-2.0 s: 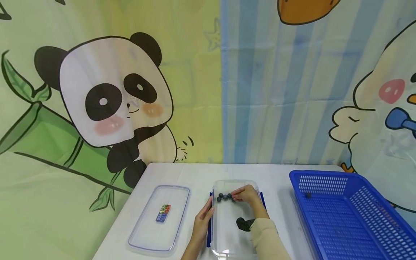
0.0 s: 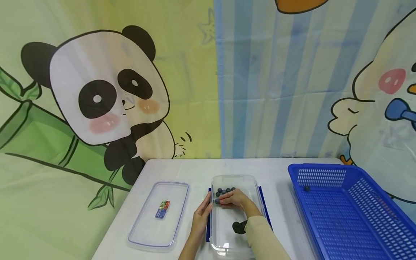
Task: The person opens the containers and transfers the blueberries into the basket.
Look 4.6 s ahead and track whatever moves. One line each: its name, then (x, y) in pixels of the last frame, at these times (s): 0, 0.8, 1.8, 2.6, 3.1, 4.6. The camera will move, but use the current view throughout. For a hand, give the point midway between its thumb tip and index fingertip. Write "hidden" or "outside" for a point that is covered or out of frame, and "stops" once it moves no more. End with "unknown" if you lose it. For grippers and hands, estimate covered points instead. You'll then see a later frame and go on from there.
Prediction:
blueberry: (217, 201) (217, 194) (311, 180) (308, 186) stops
right hand: (218, 201) (218, 192) (315, 182) (325, 191) (267, 169) (221, 194)

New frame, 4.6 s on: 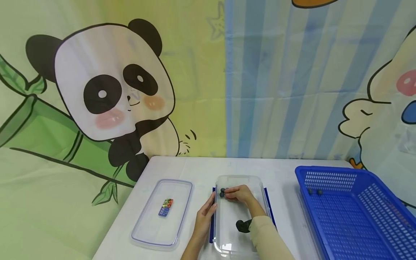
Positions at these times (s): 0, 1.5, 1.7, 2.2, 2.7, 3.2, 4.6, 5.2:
blueberry: (222, 194) (221, 196) (220, 197) (222, 192) (250, 175) (311, 187) (314, 191) (314, 191)
right hand: (225, 194) (220, 196) (220, 197) (222, 190) (250, 175) (313, 186) (337, 207) (334, 199)

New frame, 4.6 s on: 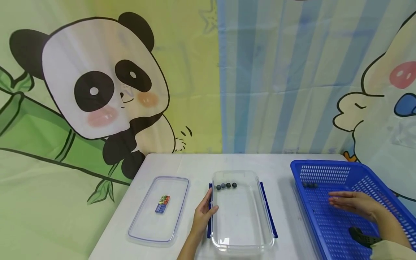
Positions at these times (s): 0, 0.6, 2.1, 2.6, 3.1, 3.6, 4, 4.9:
blueberry: (223, 186) (223, 186) (223, 186) (224, 186) (224, 186) (223, 187) (221, 184) (254, 164)
right hand: (331, 200) (329, 192) (224, 179) (222, 184) (221, 186) (221, 186) (219, 183) (255, 164)

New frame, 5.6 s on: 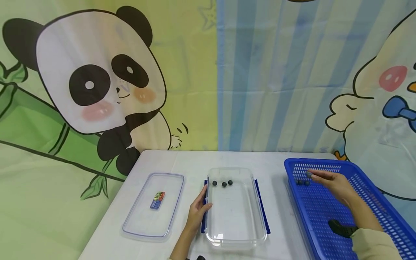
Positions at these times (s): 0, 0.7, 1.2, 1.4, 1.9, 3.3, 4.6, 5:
blueberry: (309, 174) (321, 198) (321, 200) (321, 200) (319, 197) (318, 196) (307, 203) (307, 203)
right hand: (311, 175) (322, 199) (322, 201) (322, 201) (321, 198) (319, 197) (318, 192) (293, 173)

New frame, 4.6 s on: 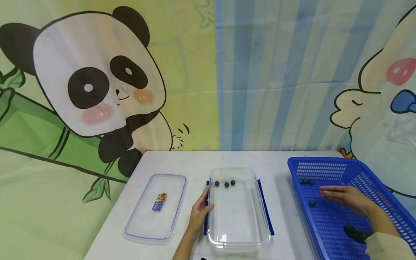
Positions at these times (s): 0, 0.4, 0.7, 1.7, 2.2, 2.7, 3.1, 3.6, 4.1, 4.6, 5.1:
blueberry: (227, 184) (227, 184) (227, 184) (227, 184) (226, 184) (226, 183) (226, 184) (225, 183) (220, 178) (242, 168) (294, 172)
right hand: (323, 191) (297, 173) (256, 159) (221, 173) (220, 179) (221, 182) (221, 185) (220, 184) (214, 179) (237, 168) (291, 172)

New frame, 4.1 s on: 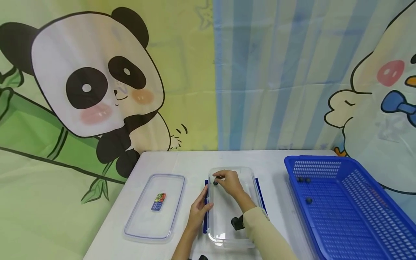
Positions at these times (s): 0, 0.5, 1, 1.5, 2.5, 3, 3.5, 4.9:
blueberry: (219, 177) (240, 166) (291, 169) (325, 185) (328, 202) stops
right hand: (213, 178) (236, 167) (288, 170) (322, 186) (329, 199) (283, 169) (221, 169) (214, 185)

